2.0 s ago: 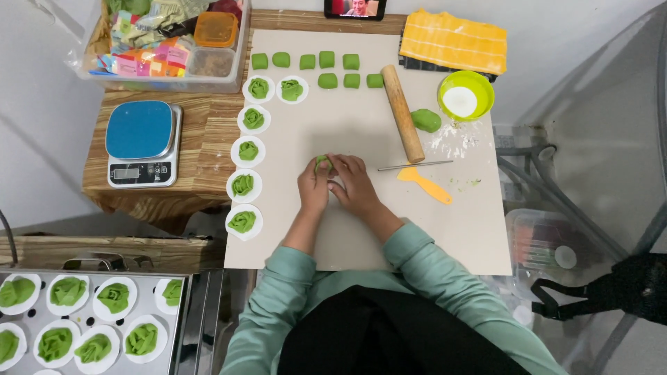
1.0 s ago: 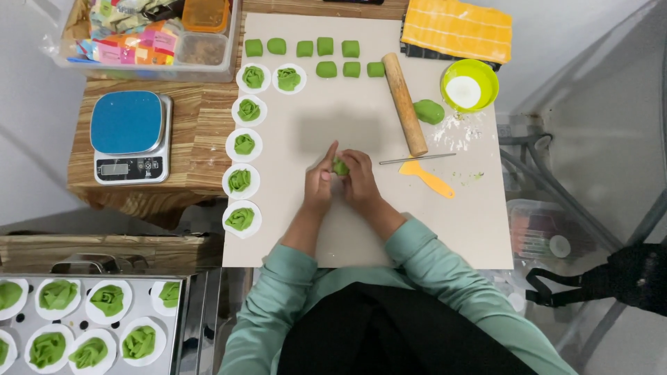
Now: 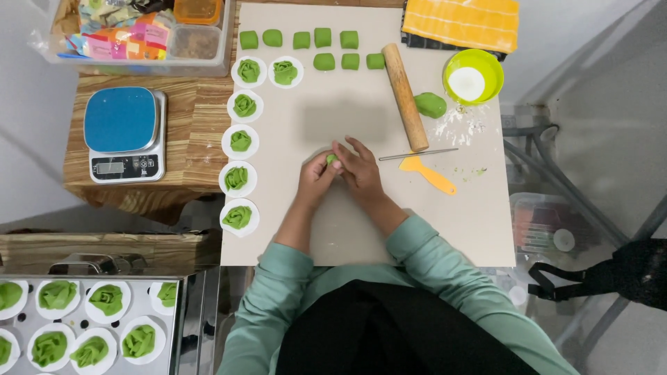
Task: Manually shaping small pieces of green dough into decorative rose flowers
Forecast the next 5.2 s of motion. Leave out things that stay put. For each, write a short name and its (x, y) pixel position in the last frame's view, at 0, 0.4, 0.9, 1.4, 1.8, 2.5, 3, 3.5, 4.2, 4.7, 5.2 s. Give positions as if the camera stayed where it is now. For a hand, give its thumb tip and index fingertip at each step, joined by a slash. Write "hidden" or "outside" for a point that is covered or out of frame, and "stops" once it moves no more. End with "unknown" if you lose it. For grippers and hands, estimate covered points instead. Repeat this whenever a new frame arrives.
small green dough piece: (331, 158) (322, 159) (296, 146) (283, 148) (326, 156) (329, 157) (318, 157) (320, 157) (311, 156) (320, 157) (313, 157)
left hand: (338, 161)/(342, 154) (321, 153)/(327, 144) (300, 157)/(290, 134) (285, 158)/(271, 138) (324, 164)/(320, 142) (331, 161)/(330, 145) (332, 160)/(322, 144) (321, 155)/(327, 147) (320, 157)/(318, 145) (316, 155)/(327, 150) (312, 155)/(321, 151)
right hand: (335, 166)/(334, 144) (326, 174)/(327, 144) (340, 158)/(341, 155) (318, 175)/(325, 162) (331, 162)/(338, 151) (330, 165)/(338, 151) (339, 154)/(338, 150) stops

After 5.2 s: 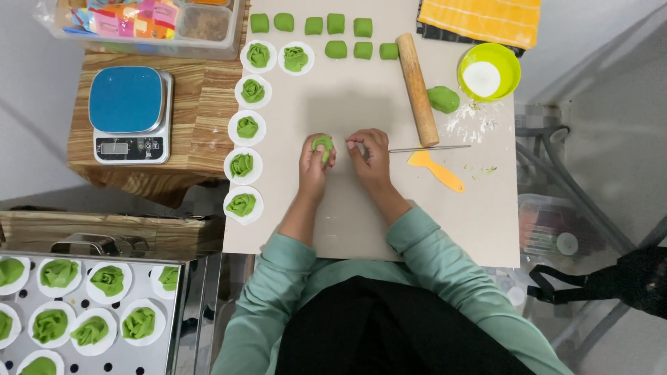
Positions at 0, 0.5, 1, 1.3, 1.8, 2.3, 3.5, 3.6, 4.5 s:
left hand: (321, 144)/(330, 140) (319, 142)/(328, 142) (323, 143)/(329, 137) (324, 143)/(330, 138) (327, 144)/(329, 134) (322, 144)/(331, 138) (339, 152)/(332, 134) (333, 146)/(332, 133) (330, 151)/(331, 126)
right hand: (352, 141)/(348, 141) (351, 141)/(347, 142) (350, 141)/(346, 142) (349, 142)/(347, 143) (349, 142)/(347, 144) (342, 150)/(339, 138) (338, 154)/(336, 142) (339, 155)/(334, 144) (333, 157)/(337, 131)

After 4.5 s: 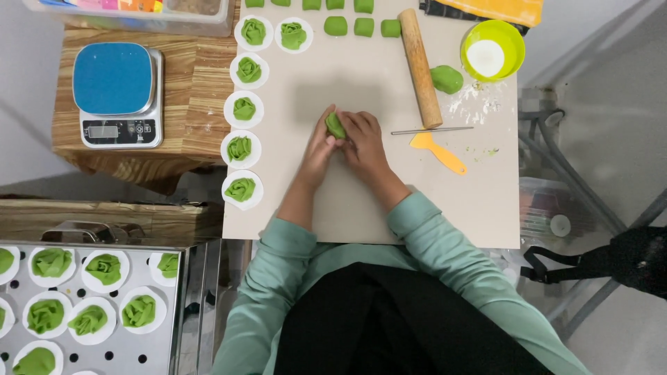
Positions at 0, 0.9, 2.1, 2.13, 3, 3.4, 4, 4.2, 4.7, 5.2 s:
small green dough piece: (335, 125) (362, 124) (337, 131) (337, 131) (318, 124) (321, 123) (321, 125) (325, 130) (324, 128) (316, 133)
left hand: (333, 133)/(333, 106) (343, 134)/(338, 110) (342, 134)/(338, 111) (341, 133)/(338, 111) (335, 127)/(322, 110) (323, 122)/(325, 108) (320, 120)/(328, 116) (315, 120)/(329, 119) (321, 127)/(322, 106) (330, 126)/(329, 131)
right hand: (335, 140)/(339, 112) (356, 125)/(356, 115) (342, 144)/(341, 111) (341, 145)/(340, 111) (339, 139)/(340, 109) (341, 139)/(341, 111) stops

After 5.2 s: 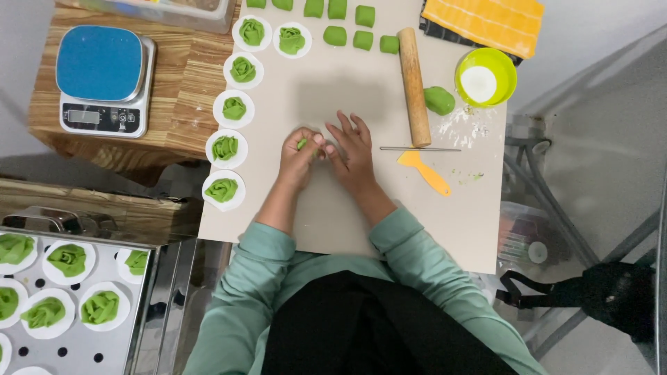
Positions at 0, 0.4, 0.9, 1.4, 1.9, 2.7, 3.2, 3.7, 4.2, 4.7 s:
left hand: (318, 137)/(316, 141) (316, 133)/(323, 125) (298, 132)/(306, 163) (299, 129)/(307, 136) (297, 125)/(314, 127) (300, 123)/(310, 135) (295, 124)/(309, 124) (295, 123)/(303, 136) (277, 121)/(292, 148) (292, 124)/(303, 129)

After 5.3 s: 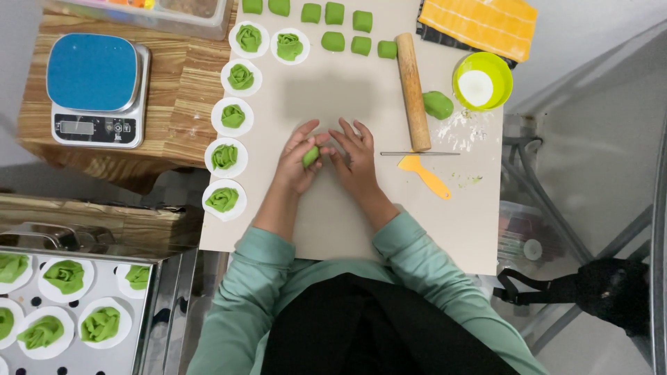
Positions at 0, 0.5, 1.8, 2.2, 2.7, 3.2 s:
small green dough piece: (311, 156) (300, 154) (343, 150) (329, 149) (322, 142) (332, 144)
left hand: (313, 140)/(315, 124) (291, 132)/(312, 127) (312, 135)/(322, 137) (334, 147)/(343, 151) (326, 139)/(334, 135) (327, 142)/(339, 125)
right hand: (330, 148)/(331, 132) (332, 147)/(331, 131) (339, 160)/(344, 135) (330, 159)/(330, 136) (327, 157)/(332, 134) (324, 155)/(334, 126)

